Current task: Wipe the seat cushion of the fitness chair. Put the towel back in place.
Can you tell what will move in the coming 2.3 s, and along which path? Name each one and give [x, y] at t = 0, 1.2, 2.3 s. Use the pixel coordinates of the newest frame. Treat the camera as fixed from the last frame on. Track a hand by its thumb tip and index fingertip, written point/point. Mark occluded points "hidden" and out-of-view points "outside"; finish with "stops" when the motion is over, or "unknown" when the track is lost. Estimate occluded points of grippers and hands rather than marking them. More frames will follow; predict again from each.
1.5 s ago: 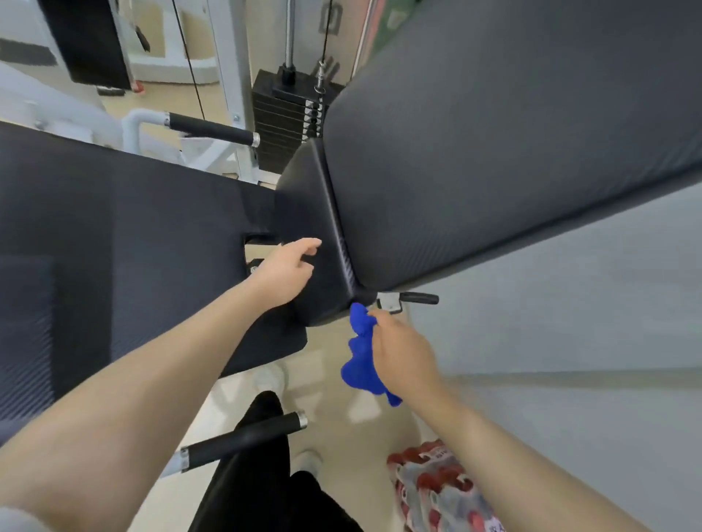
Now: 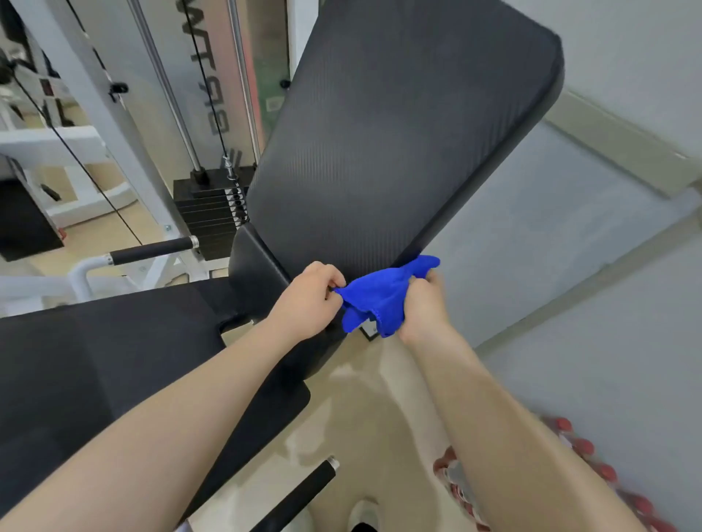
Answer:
blue towel: [380, 294] [409, 296] [683, 495]
left hand: [330, 292]/[341, 288] [351, 277]/[316, 285] [675, 478]/[669, 486]
right hand: [404, 282]/[405, 268] [491, 244]/[479, 256] outside

